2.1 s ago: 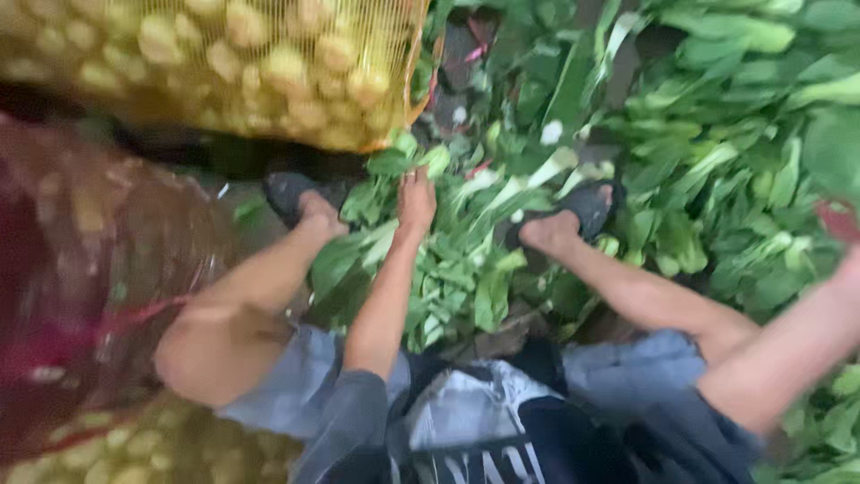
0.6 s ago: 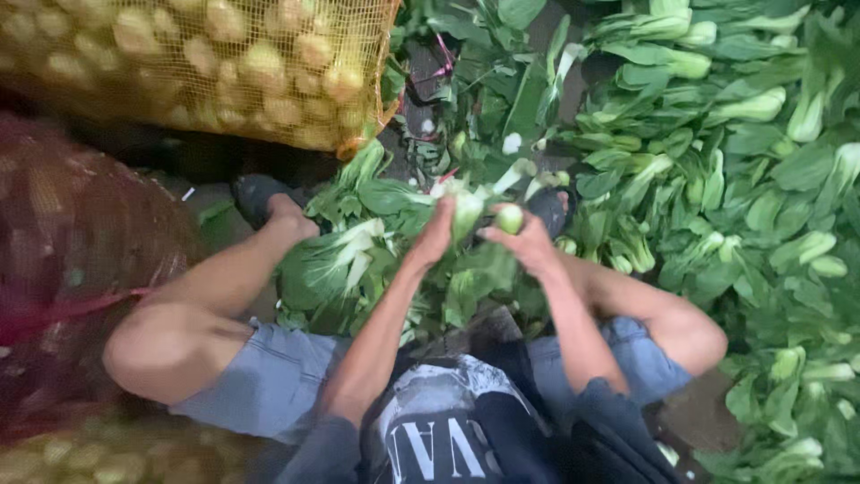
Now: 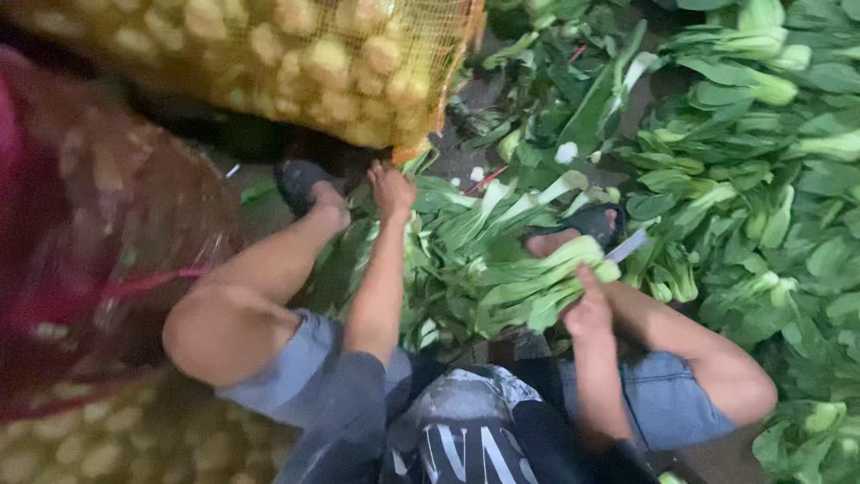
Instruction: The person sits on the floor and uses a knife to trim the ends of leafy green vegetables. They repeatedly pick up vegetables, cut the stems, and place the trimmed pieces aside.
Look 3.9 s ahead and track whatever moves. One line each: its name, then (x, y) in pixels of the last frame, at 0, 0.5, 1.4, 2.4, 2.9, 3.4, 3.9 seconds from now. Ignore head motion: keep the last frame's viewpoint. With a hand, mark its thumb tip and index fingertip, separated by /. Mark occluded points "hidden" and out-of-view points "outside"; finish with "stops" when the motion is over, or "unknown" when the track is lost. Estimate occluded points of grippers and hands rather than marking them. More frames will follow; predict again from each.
red-handled knife: (618, 254) (591, 254) (535, 253) (842, 218) hidden hidden hidden
pink plastic string: hidden hidden hidden hidden (617, 16) (509, 123) (497, 152)
bok choy head: (419, 164) (452, 183) (515, 242) hidden hidden hidden hidden
bok choy head: hidden hidden hidden hidden (503, 174) (425, 179) (442, 193)
bunch of loose green leaves: hidden hidden (601, 115) (601, 115) (571, 116) (477, 200) (467, 214)
left hand: (413, 169)/(392, 160) (472, 195)/(441, 163) (526, 273)/(528, 233) (464, 198)/(455, 191) (522, 187)/(495, 167) (438, 198)/(413, 157) (472, 217)/(441, 165)
right hand: (575, 271)/(553, 249) (536, 226)/(529, 224) (569, 246)/(562, 261) (706, 191)/(718, 178) (562, 142)/(584, 135) (467, 206)/(473, 194) (523, 238)/(518, 246)

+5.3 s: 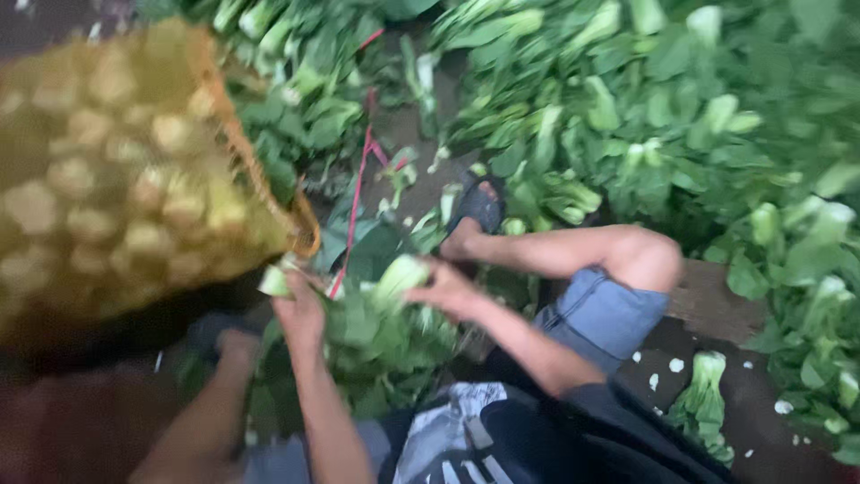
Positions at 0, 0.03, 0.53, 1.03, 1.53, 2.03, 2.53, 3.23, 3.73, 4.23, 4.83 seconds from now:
red-handled knife: hidden hidden (602, 132) (595, 143) (586, 156) (607, 199) (607, 209) (592, 204) (587, 226) (399, 219) hidden
yellow mesh sack of bok choy: (128, 175) (128, 175) (128, 175) (128, 175) (128, 175) (128, 175) (33, 187) outside outside outside outside
left hand: (291, 271)/(304, 268) (279, 275)/(288, 269) (436, 299)/(420, 281) (380, 355)/(361, 355) (320, 97)/(333, 107) (217, 140)/(211, 106) (235, 205)/(239, 178) (265, 209)/(265, 182) (188, 56)/(160, 37) (219, 112)/(184, 96) (276, 164)/(230, 148)
right hand: (409, 294)/(416, 263) (426, 271)/(435, 243) (636, 78)/(634, 100) unknown

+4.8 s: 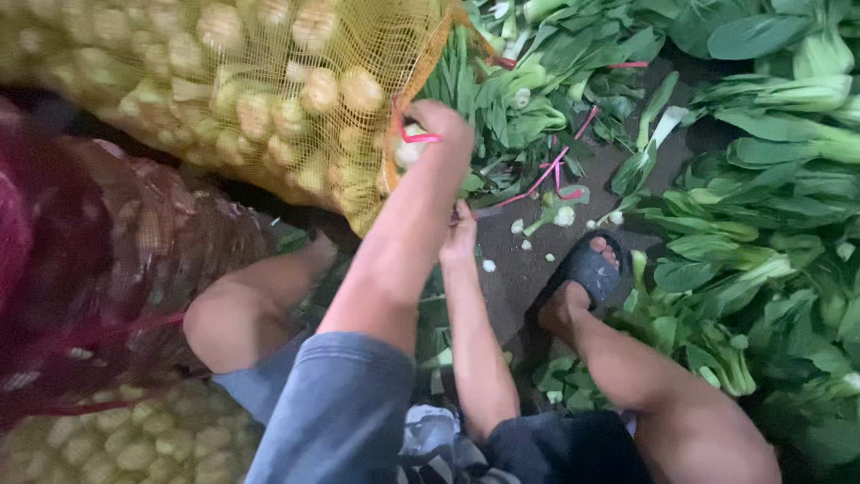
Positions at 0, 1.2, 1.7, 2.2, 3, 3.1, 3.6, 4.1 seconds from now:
red-handled knife: hidden hidden hidden hidden hidden (547, 360) (497, 341) (600, 315)
yellow mesh sack of bok choy: (235, 94) (280, 185) stops
bunch of bok choy: (427, 159) (477, 265) (516, 278) (492, 283) stops
bok choy head: hidden hidden hidden hidden (468, 295) (458, 295) (486, 320) (544, 338)
left hand: (455, 155)/(429, 116) (493, 284)/(460, 211) (523, 309)/(516, 251) (430, 316)/(416, 295) (476, 318)/(476, 286) (470, 321)/(466, 279) (494, 357)/(497, 319) (451, 292)/(440, 293)
right hand: (459, 171)/(432, 160) (514, 242)/(485, 231) (564, 232)/(564, 217) (469, 261)/(469, 238) (572, 364)/(563, 369) (553, 355)/(546, 361) (536, 332)/(532, 348) (535, 344)/(558, 316)

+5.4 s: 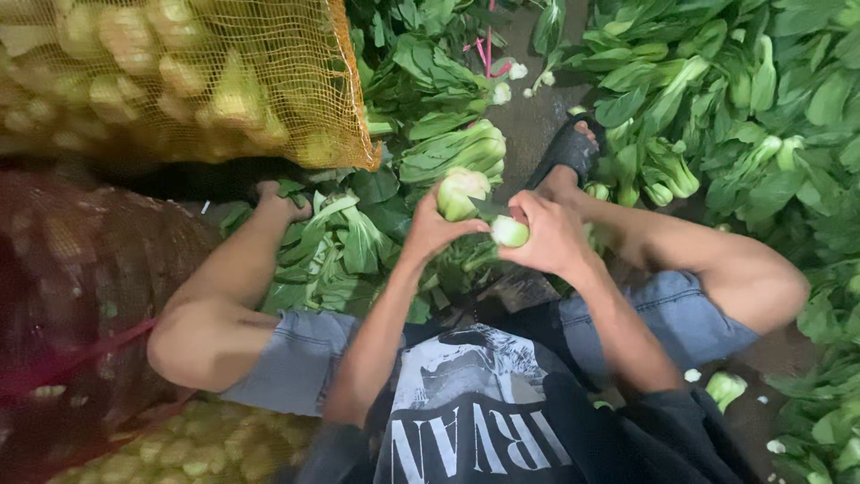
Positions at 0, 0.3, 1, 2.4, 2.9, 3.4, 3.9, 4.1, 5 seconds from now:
red-handled knife: (503, 210) (489, 210) (476, 220) (823, 65) (500, 187) (477, 204) hidden hidden hidden
bok choy head: (509, 233) (501, 230) (492, 239) hidden hidden hidden hidden hidden hidden
bok choy head: hidden hidden hidden (475, 165) (437, 180) (462, 192) (455, 205) (472, 204) hidden
left hand: (487, 228)/(470, 179) (489, 234)/(476, 189) (480, 238)/(463, 194) (487, 185)/(465, 145) (463, 196)/(431, 156) (485, 220)/(462, 179) (471, 220)/(460, 191) (437, 189)/(446, 185) (434, 209)/(425, 190)
right hand: (498, 246)/(513, 214) (499, 241)/(515, 212) (489, 246)/(503, 215) outside (527, 182)/(524, 199) (508, 179)/(514, 203) (544, 163)/(543, 192) (483, 213)/(482, 185) (475, 178)/(498, 155)

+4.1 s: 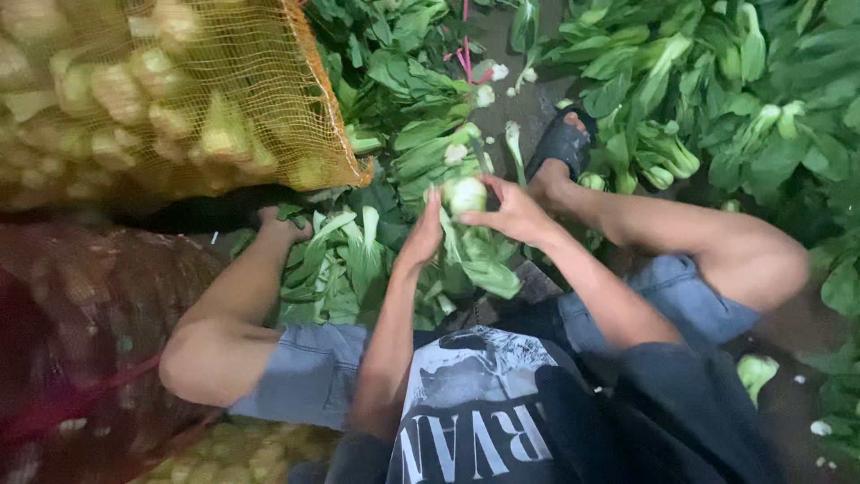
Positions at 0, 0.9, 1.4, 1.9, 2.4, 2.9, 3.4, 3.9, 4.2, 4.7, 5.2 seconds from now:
red-handled knife: hidden hidden hidden (465, 202) (531, 183) (599, 164) hidden hidden hidden (477, 216) hidden
bok choy head: hidden (454, 178) (439, 193) (454, 190) (526, 226) (560, 236) (527, 221) (551, 210) (551, 221) (488, 234) (528, 228)
bok choy head: hidden hidden hidden hidden (441, 193) (441, 193) (456, 191) (448, 196) (467, 202) (459, 202) (502, 235)
left hand: (431, 194)/(441, 189) (432, 214)/(422, 196) (452, 208)/(430, 178) (468, 204)/(450, 177) (490, 185)/(501, 179) (487, 212)/(480, 179) (477, 207)/(471, 188) (487, 200)/(477, 170) (475, 221)/(464, 179) (478, 225)/(456, 187) (443, 208)/(422, 195)
right hand: (477, 213)/(474, 184) (468, 178)/(489, 153) (471, 182)/(472, 177) (486, 179)/(487, 196) (521, 204)/(522, 188) (579, 222)/(571, 195) (516, 235)/(533, 212) (533, 218)/(553, 198) (531, 233)/(552, 206) (481, 241)/(499, 223) (505, 228)/(504, 209)

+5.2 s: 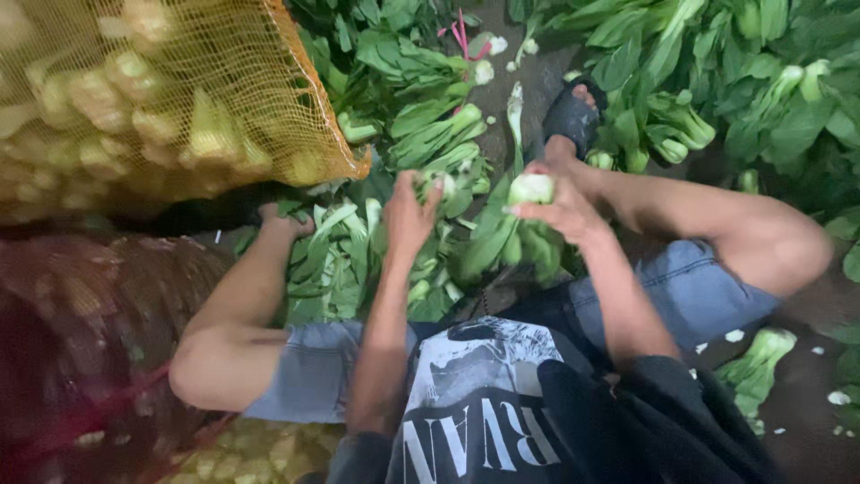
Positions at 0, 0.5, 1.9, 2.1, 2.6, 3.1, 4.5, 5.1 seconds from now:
red-handled knife: hidden hidden (510, 192) (510, 195) hidden hidden (487, 202) hidden
bok choy head: (535, 208) (478, 238) hidden hidden hidden hidden hidden hidden
bok choy head: (508, 218) (457, 242) hidden hidden hidden hidden hidden hidden
bok choy head: hidden hidden (491, 198) (488, 195) (478, 192) (493, 228) (506, 217) (522, 205)
bok choy head: hidden hidden hidden hidden (445, 170) (445, 170) (479, 190) (481, 201)
left hand: (445, 192)/(423, 179) (387, 203)/(367, 204) (490, 204)/(492, 188) (489, 203)/(489, 188) (477, 205)/(476, 184) (480, 207)/(487, 194) (495, 212)/(484, 184) (484, 200)/(484, 186)
right hand: (511, 210)/(509, 190) (498, 199)/(484, 196) (532, 181)/(532, 194) (529, 184)/(530, 200) (551, 177)/(545, 195) (496, 222)/(496, 202) (497, 220)/(506, 207) (498, 221)/(510, 203)

